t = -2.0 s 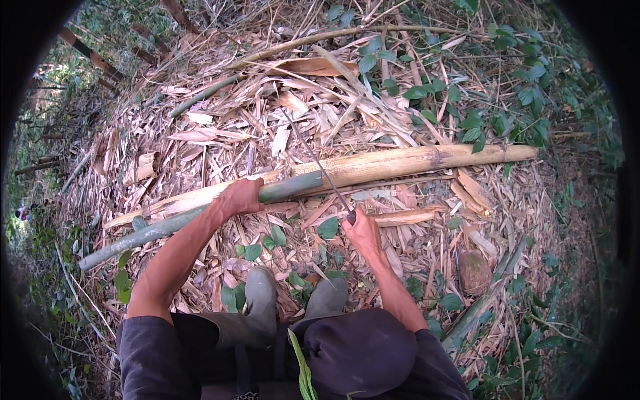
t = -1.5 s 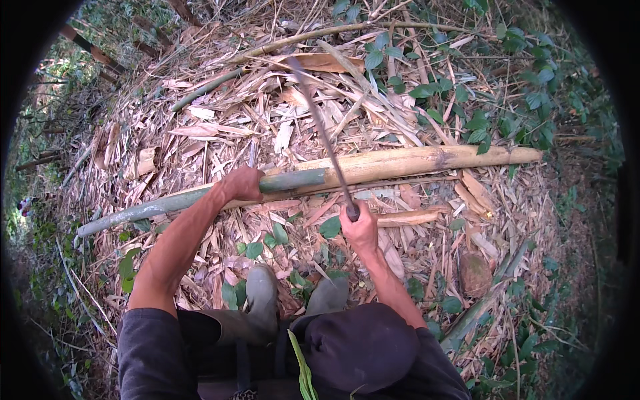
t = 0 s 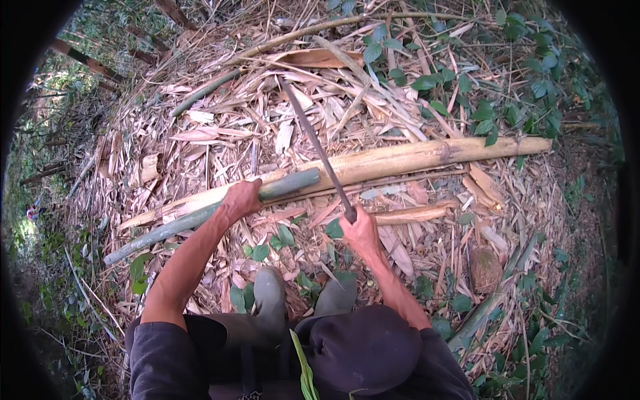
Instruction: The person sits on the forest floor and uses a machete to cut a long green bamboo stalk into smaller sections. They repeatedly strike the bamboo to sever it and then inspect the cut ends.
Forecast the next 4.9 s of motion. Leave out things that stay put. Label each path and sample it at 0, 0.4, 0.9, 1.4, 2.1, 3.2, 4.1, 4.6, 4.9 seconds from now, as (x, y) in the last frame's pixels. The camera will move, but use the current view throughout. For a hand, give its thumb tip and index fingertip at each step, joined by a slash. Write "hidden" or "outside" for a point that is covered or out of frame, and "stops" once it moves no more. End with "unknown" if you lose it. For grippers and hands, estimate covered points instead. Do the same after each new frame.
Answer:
green bamboo stalk: (200, 216) (204, 216) (205, 218) (201, 220) (81, 78) (221, 200) (246, 217) (235, 221) (231, 233)
machete with wooden handle: (322, 155) (324, 177) (323, 180) (320, 174) (318, 175) (416, 186) (397, 185) (368, 183) (398, 196)
left hand: (257, 201)/(256, 191) (258, 197)/(255, 187) (258, 198)/(255, 187) (258, 202)/(254, 190) (110, 128)/(121, 67) (80, 248)/(84, 247) (152, 276)/(147, 272) (227, 212)/(222, 169) (303, 220)/(300, 198)
right hand: (344, 215)/(351, 217) (347, 222)/(353, 222) (343, 224)/(351, 225) (337, 228)/(341, 228) (330, 223)/(334, 229) (399, 211)/(384, 203) (374, 201)/(375, 202) (332, 196)/(341, 195) (368, 222)/(372, 217)

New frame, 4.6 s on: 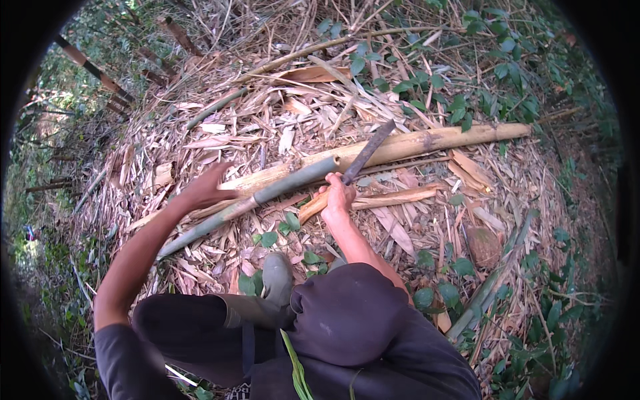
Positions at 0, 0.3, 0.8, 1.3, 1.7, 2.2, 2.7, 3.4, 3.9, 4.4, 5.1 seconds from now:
green bamboo stalk: (244, 205) (239, 223) (230, 231) (237, 244) (225, 237) (217, 242) (209, 234) (199, 213) (200, 227) (205, 234) (214, 233)
machete with wooden handle: (358, 163) (384, 171) (369, 178) (381, 172) (392, 171) (379, 169) (336, 162) (305, 130) (334, 156) stops
left hand: (238, 195)/(233, 160) (305, 208)/(301, 187) (309, 207)/(303, 198) (319, 231)/(313, 215) (332, 223)/(332, 213) (308, 194)/(288, 195) (291, 182)/(269, 200) (289, 175)/(265, 192) (290, 179)/(274, 195) (296, 180)/(278, 192) (293, 185)/(276, 195)
right hand: (328, 177)/(336, 177) (362, 196)/(366, 193) (361, 217)/(366, 210) (376, 208)/(378, 203) (385, 202)/(387, 201) (371, 210)/(376, 208) (350, 205)/(358, 198) (332, 183)/(340, 177) (348, 189)/(352, 185) (350, 200)/(358, 200) (348, 201)/(356, 202)

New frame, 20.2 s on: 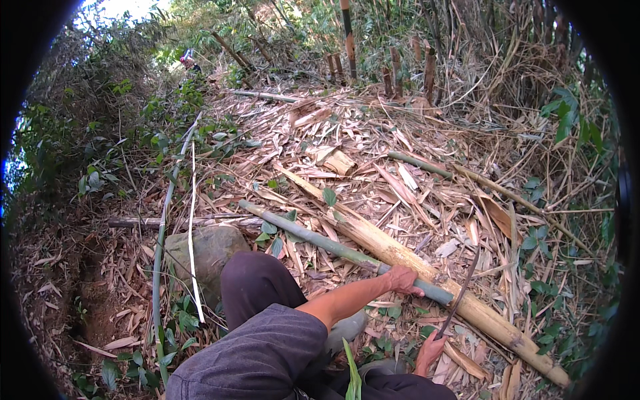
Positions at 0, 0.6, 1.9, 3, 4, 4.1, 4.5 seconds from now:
green bamboo stalk: (347, 254) (343, 255) (365, 231) (368, 239) (370, 233) (371, 233) (375, 241)
machete with wooden handle: (460, 296) (457, 296) (461, 282) (460, 291) (481, 262) (462, 282) (461, 289)
left hand: (422, 296)/(408, 279) (419, 296)/(406, 279) (435, 279)/(408, 268) (428, 287)/(406, 270) (426, 283)/(409, 263) (425, 286)/(408, 266) (429, 287)/(413, 267)
right hand: (437, 330)/(440, 334) (434, 329)/(437, 334) (447, 319)/(451, 322) (439, 330)/(440, 334) (455, 311)/(457, 314) (447, 320)/(449, 324) (445, 329)/(446, 335)

